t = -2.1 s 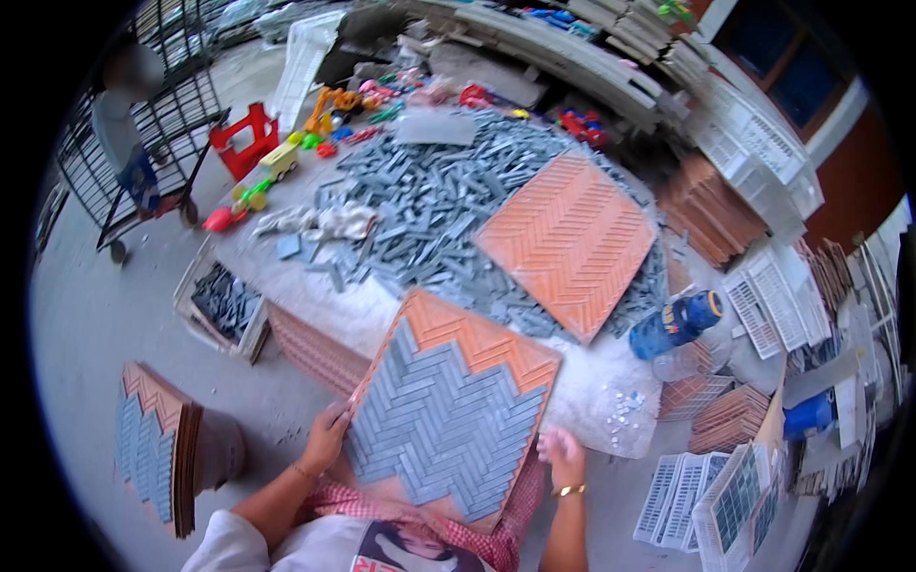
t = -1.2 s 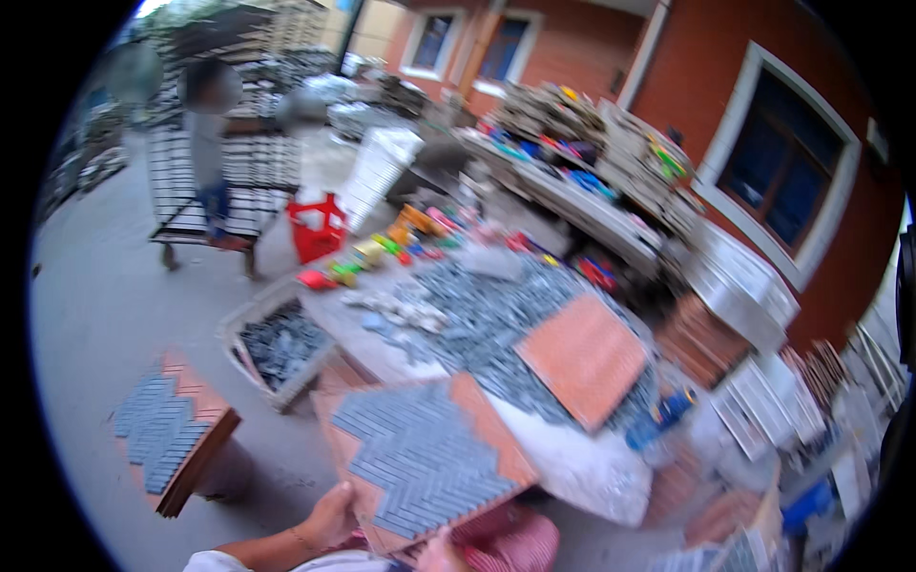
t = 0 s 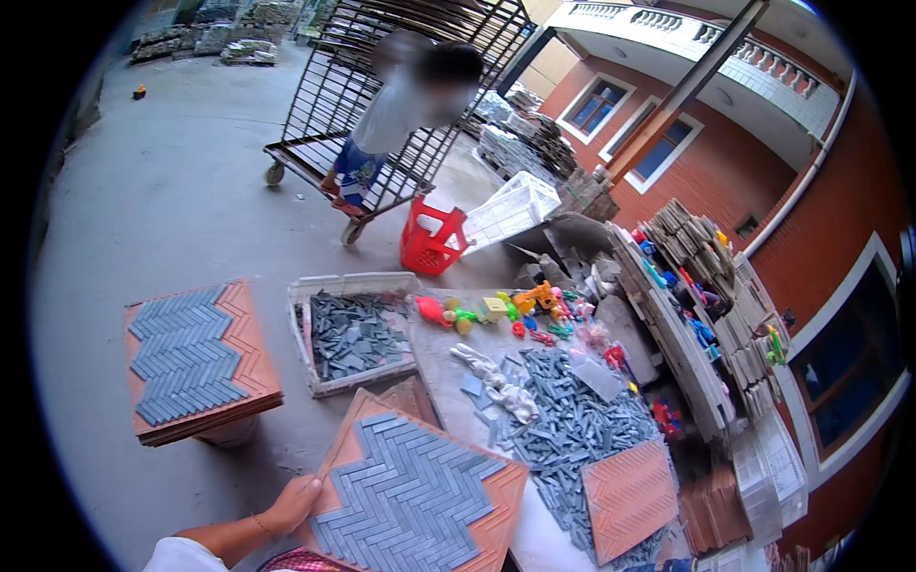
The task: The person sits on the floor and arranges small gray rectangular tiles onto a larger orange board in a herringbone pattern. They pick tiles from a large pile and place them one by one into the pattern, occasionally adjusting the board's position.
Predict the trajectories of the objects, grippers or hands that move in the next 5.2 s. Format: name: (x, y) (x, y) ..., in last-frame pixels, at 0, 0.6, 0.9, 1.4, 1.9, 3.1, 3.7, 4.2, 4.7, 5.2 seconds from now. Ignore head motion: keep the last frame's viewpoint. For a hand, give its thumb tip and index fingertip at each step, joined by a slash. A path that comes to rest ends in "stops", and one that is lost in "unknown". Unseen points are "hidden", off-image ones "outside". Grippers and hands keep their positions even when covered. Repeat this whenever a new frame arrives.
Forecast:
orange board filled with gray tiles: (411, 493) (433, 534) (439, 535) (430, 531) (427, 527) (411, 513) (427, 524) (438, 532) (436, 530) (430, 532)
left hand: (317, 482)/(324, 496) (355, 494)/(346, 489) (436, 493)/(450, 456) (420, 494)/(440, 455) (475, 535)/(495, 501) (360, 410)/(354, 414) (374, 467)/(382, 480) (362, 523)/(356, 528) (347, 525)/(338, 522) (347, 526)/(330, 520)
right hand: outside/(503, 571) outside outside outside outside (486, 560)/(480, 550) (484, 566)/(481, 559) outside/(479, 571) outside outside

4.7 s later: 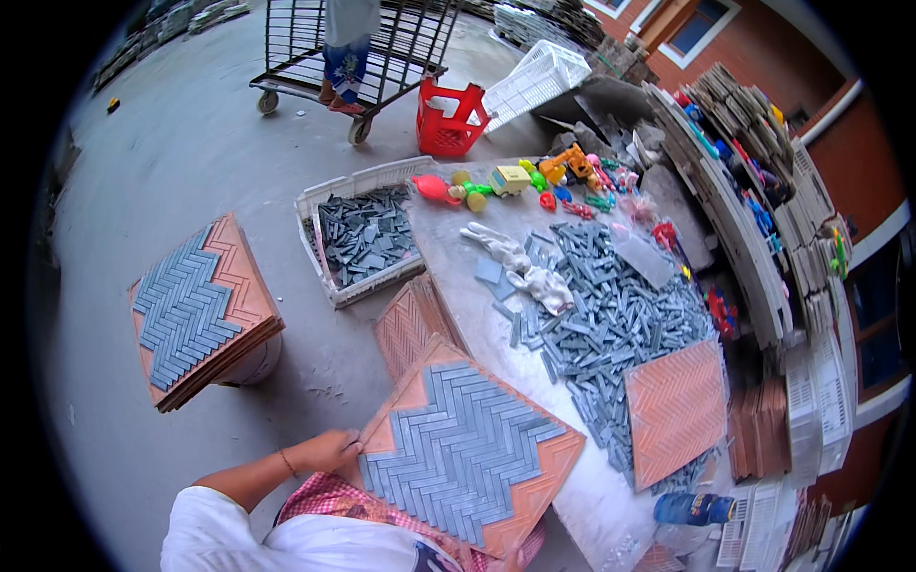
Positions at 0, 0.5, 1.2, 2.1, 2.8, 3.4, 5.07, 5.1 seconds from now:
orange board filled with gray tiles: (465, 446) (461, 449) (458, 451) (466, 449) (462, 446) (301, 385) (195, 298) (222, 294)
left hand: (362, 451)/(356, 447) (363, 451)/(345, 447) (324, 425)/(322, 438) (371, 444)/(369, 438) (389, 410)/(394, 425) (244, 400)/(265, 398) (169, 297)/(163, 295) (186, 289)/(179, 282)
right hand: (510, 534)/(510, 527) (506, 542)/(504, 535) (506, 544)/(497, 540) (507, 543)/(501, 537) (512, 515)/(506, 509) (483, 439)/(484, 433) (451, 447)/(444, 441) (451, 446)/(445, 440)

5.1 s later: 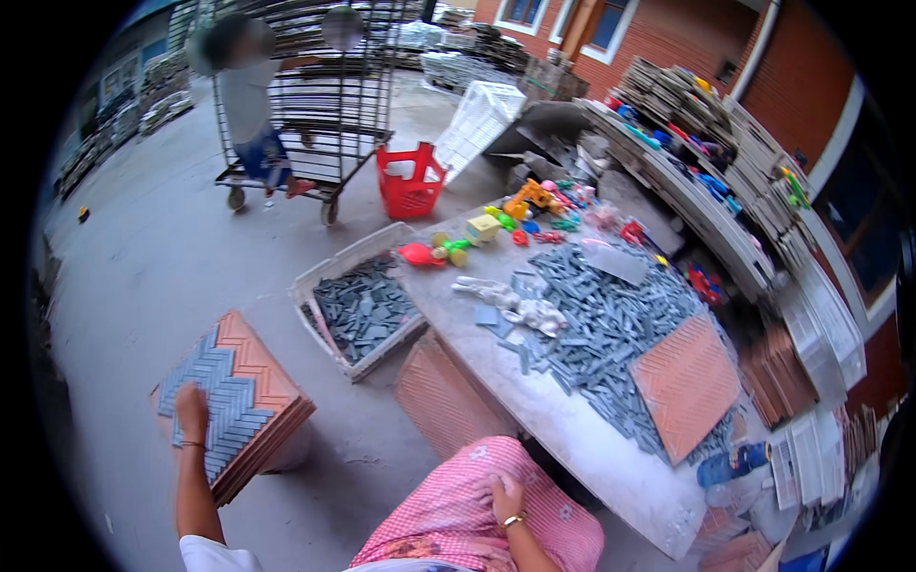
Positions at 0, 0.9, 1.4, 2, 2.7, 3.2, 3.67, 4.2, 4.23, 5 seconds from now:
empty orange herringbone board: (686, 386) (686, 385) (702, 408) (600, 490) (625, 435) stops
left hand: (204, 393)/(196, 388) (325, 415)/(322, 388) (467, 440)/(462, 433) (484, 482)/(485, 479) (587, 444)/(604, 425) (595, 448)/(605, 425) stops
right hand: (491, 476)/(484, 472) (664, 455)/(656, 452) (667, 458)/(667, 451) (556, 568)/(555, 552) (661, 403)/(701, 388) (681, 375)/(697, 370) (659, 341)/(678, 330) (646, 337)/(657, 321) (646, 340)/(657, 324) (624, 308)/(629, 297)

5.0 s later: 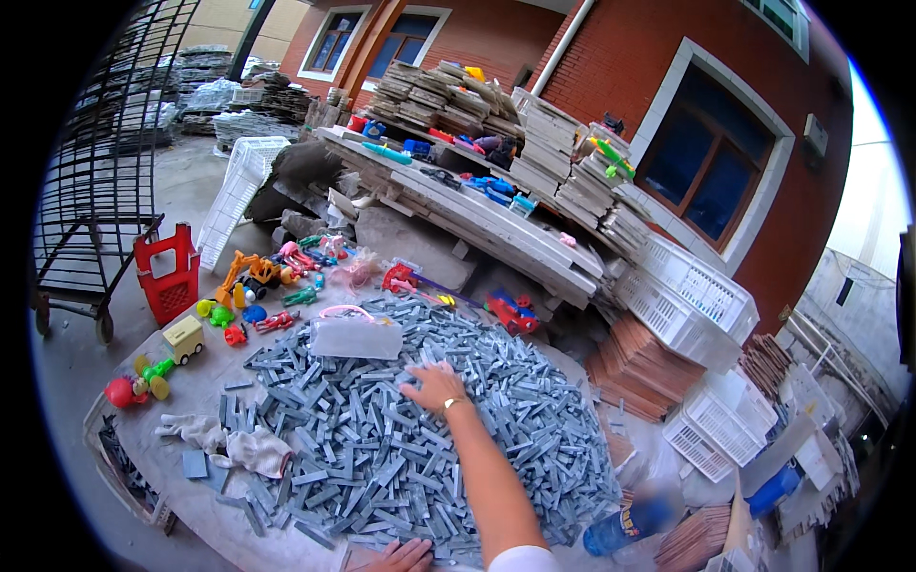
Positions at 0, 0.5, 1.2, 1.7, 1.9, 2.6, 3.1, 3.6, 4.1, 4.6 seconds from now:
handful of gray tiles: hidden hidden hidden hidden hidden hidden hidden (440, 473) (440, 525) outside
left hand: outside/(430, 555) outside/(429, 553) outside/(425, 556) outside/(424, 553) outside/(422, 553) outside/(421, 556) (430, 492)/(426, 463) (434, 467)/(427, 455) (422, 509)/(427, 501) (411, 520)/(405, 493)
right hand: (399, 390)/(407, 369) (416, 456)/(435, 425) (433, 480)/(448, 464) (472, 431)/(470, 411) (464, 477)/(460, 454) (461, 447)/(454, 441) (468, 440)/(473, 424) (461, 458)/(461, 445) (449, 519)/(461, 490) (455, 516)/(461, 492)

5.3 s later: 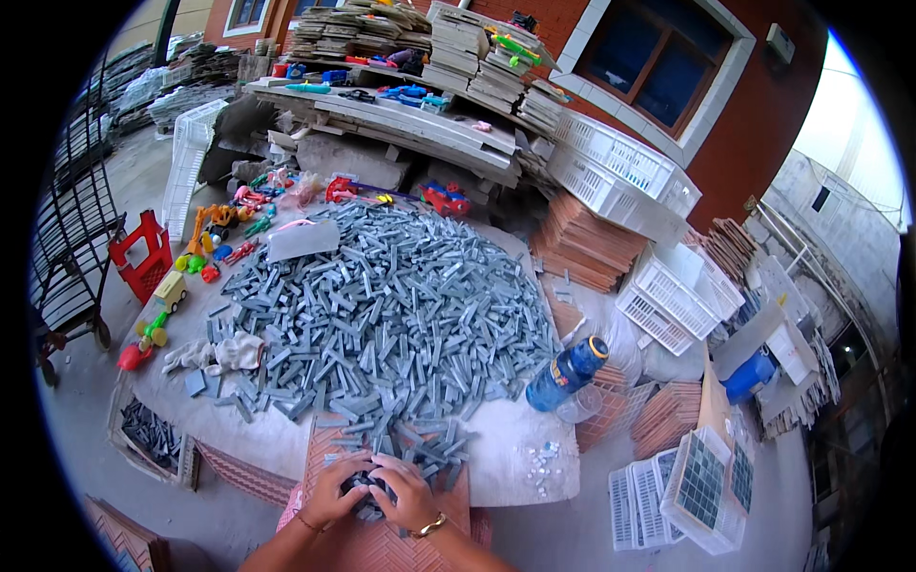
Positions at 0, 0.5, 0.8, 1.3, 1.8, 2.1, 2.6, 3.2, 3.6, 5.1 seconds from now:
left hand: (369, 492)/(371, 470) (394, 490)/(393, 454) (380, 466)/(376, 429) (377, 554)/(378, 526) (345, 459)/(347, 446) (346, 474)/(349, 464) (324, 500)/(322, 485) (366, 519)/(373, 487) (336, 485)/(332, 459) (323, 565)/(313, 545)
right hand: (371, 488)/(376, 474) (390, 482)/(402, 453) (381, 468)/(392, 434) (397, 564)/(392, 541) (408, 557)/(405, 542) (419, 553)/(416, 541) (409, 551)/(409, 536) (375, 496)/(370, 468) (420, 482)/(421, 461) (430, 560)/(439, 544)

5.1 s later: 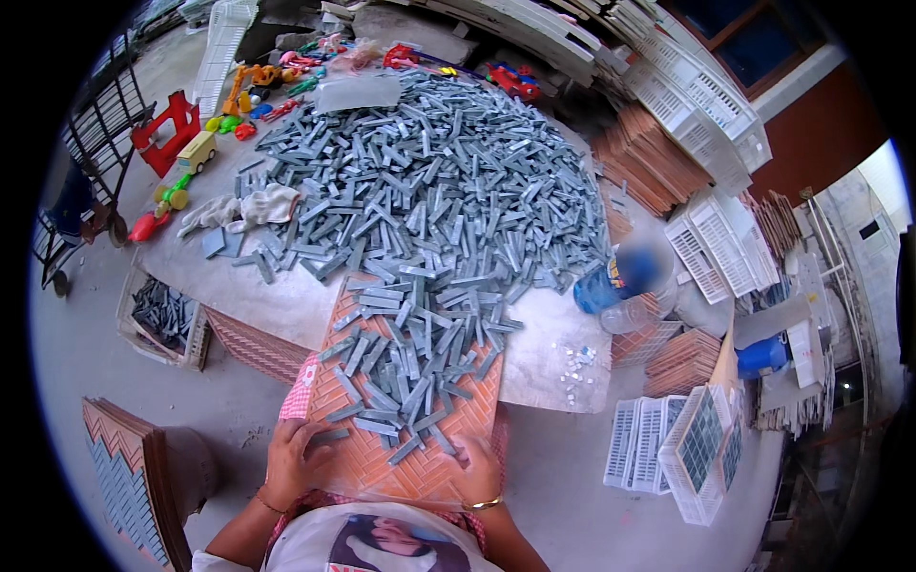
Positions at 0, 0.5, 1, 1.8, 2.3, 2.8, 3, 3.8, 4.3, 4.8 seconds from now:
handful of gray tiles: (405, 369) (405, 369) (411, 358) (408, 321) (411, 330) stops
small gray tile: hidden hidden hidden hidden hidden (442, 423) (447, 427) (463, 440) hidden hidden
left hand: (328, 454)/(322, 429) (347, 476)/(347, 458) (407, 408)/(408, 397) (391, 278)/(390, 263) (335, 434)/(336, 412) (338, 430)/(335, 407) (339, 433)/(338, 411) (308, 433)/(303, 419) (329, 440)/(324, 419) (332, 440)/(326, 424)
right hand: (443, 457)/(455, 439) (458, 467)/(461, 456) (431, 376)/(438, 344) (423, 267)/(429, 251) (438, 430)/(442, 412) (453, 431)/(455, 415) (455, 435)/(458, 419) (464, 451)/(472, 436) (439, 453)/(449, 433) (436, 423)/(448, 397)

